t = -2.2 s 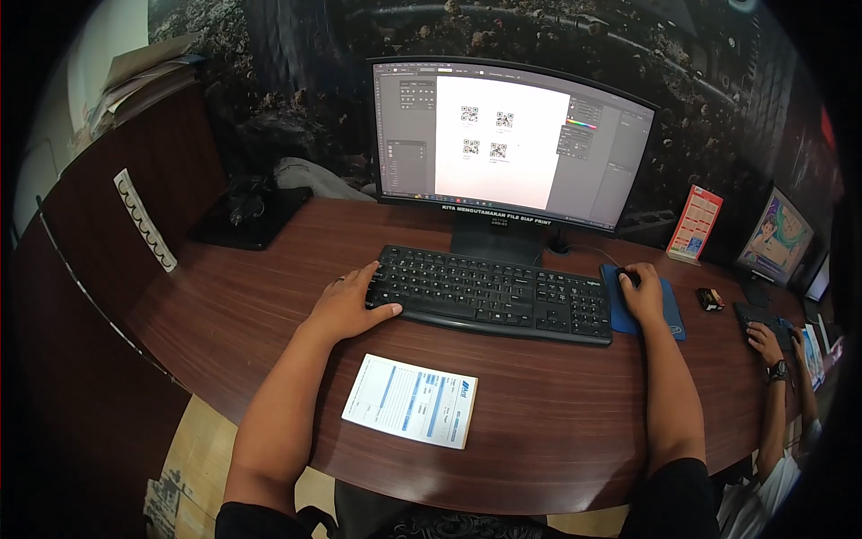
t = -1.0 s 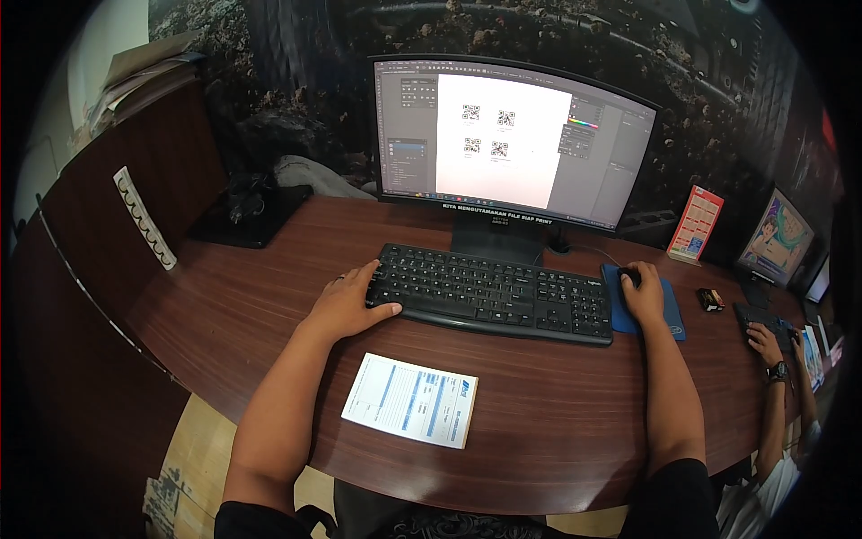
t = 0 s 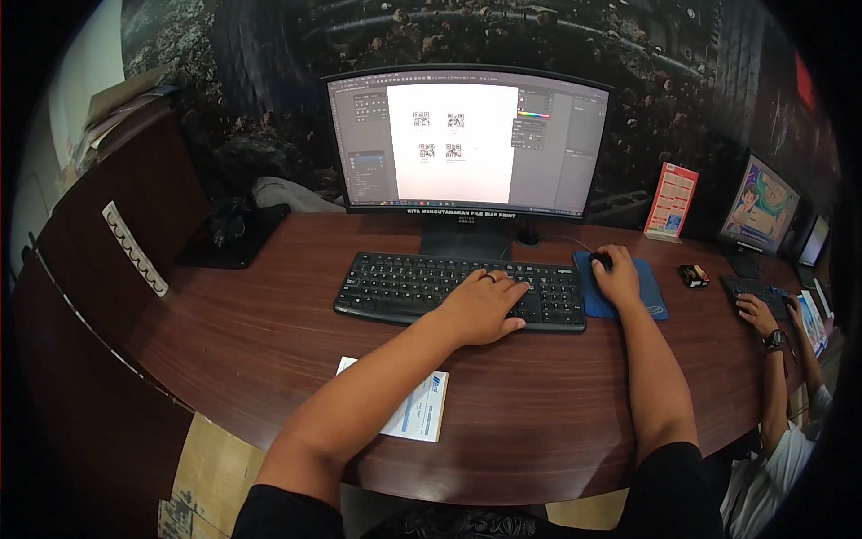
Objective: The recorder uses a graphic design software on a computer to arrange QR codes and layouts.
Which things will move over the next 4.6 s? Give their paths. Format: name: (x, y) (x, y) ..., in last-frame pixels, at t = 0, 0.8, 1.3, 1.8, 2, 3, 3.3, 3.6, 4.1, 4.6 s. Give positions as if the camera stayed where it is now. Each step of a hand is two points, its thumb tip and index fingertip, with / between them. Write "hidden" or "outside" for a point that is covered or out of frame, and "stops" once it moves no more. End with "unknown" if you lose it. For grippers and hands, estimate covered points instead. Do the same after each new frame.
left hand: (516, 323)/(521, 286) (348, 298)/(361, 281) (351, 290)/(344, 259) (344, 293)/(337, 268) (359, 299)/(343, 269) (372, 315)/(350, 276) unknown

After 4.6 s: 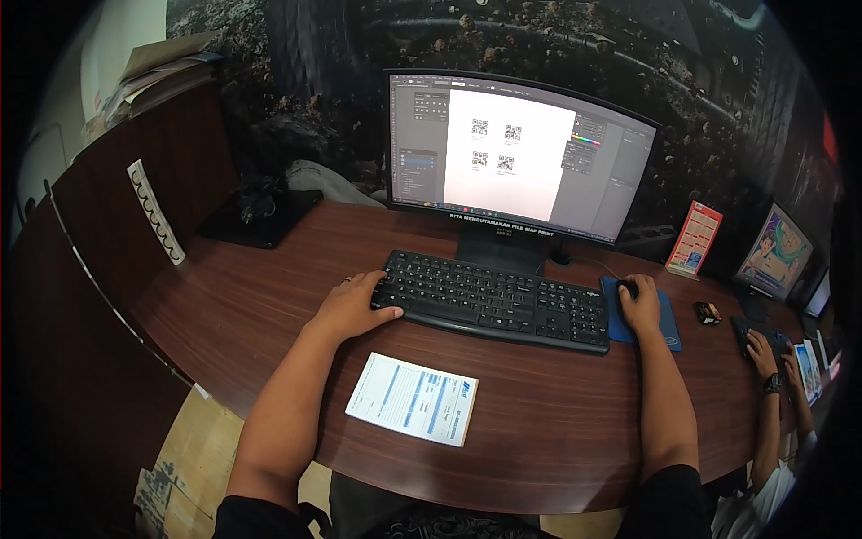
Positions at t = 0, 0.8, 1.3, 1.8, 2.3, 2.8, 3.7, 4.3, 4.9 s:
left hand: (399, 314)/(379, 275) (400, 313)/(380, 274) (399, 314)/(380, 275) (406, 312)/(398, 284) (404, 314)/(376, 269) stops

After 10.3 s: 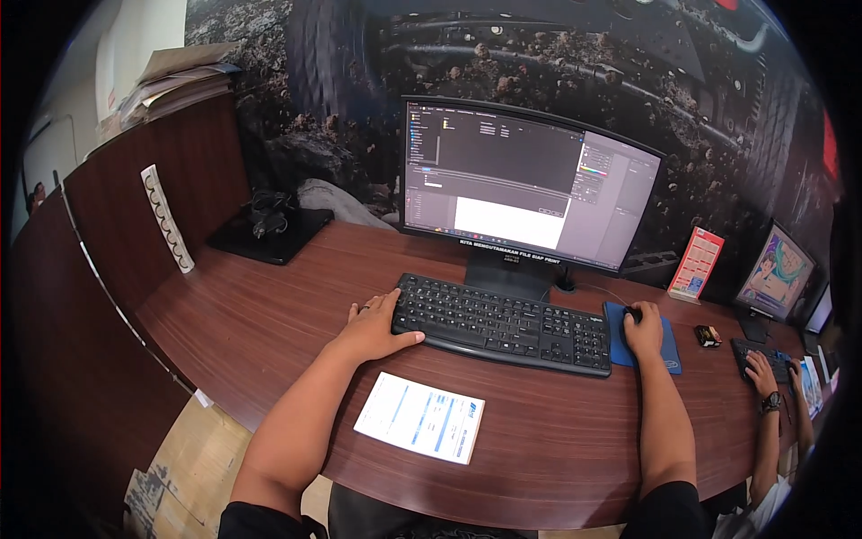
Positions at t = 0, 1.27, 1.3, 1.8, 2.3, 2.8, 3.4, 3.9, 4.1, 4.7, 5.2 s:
left hand: (421, 339)/(392, 290) (422, 336)/(395, 291) (422, 336)/(395, 292) (421, 332)/(414, 284) (428, 328)/(427, 276) (419, 333)/(440, 279) (409, 315)/(427, 269) (415, 314)/(431, 269) (421, 316)/(430, 272) (422, 338)/(393, 278) unknown
right hand: (628, 316)/(634, 307) (627, 320)/(632, 309) (628, 320)/(633, 309) (493, 337)/(490, 328) (489, 311)/(478, 307) (519, 303)/(504, 296) (472, 328)/(456, 319) (454, 321)/(448, 299) (520, 289)/(516, 263) (630, 318)/(634, 306) (629, 322)/(632, 310)

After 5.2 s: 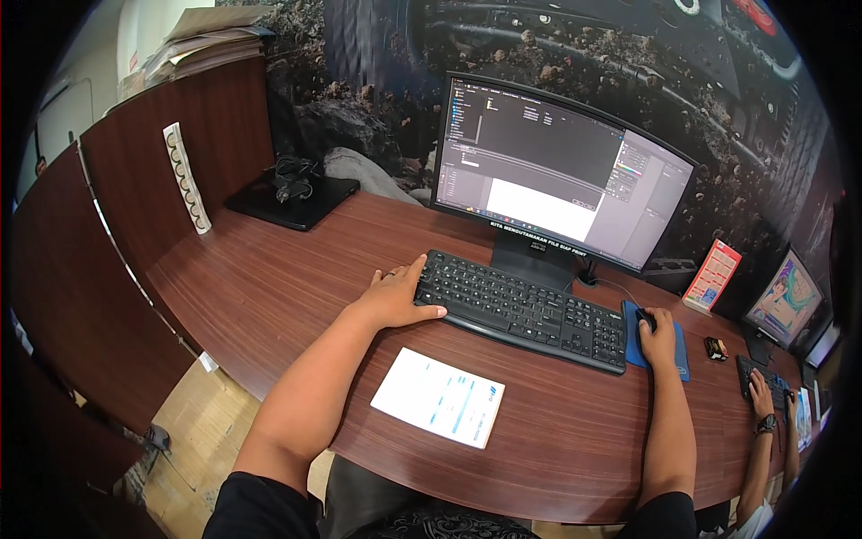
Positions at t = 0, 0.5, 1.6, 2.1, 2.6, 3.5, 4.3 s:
right hand: (644, 323)/(648, 311) (603, 313)/(607, 292) (514, 302)/(503, 288) (563, 289)/(555, 277) (556, 294)/(545, 289) (532, 304)/(518, 289) (575, 270)/(570, 253)

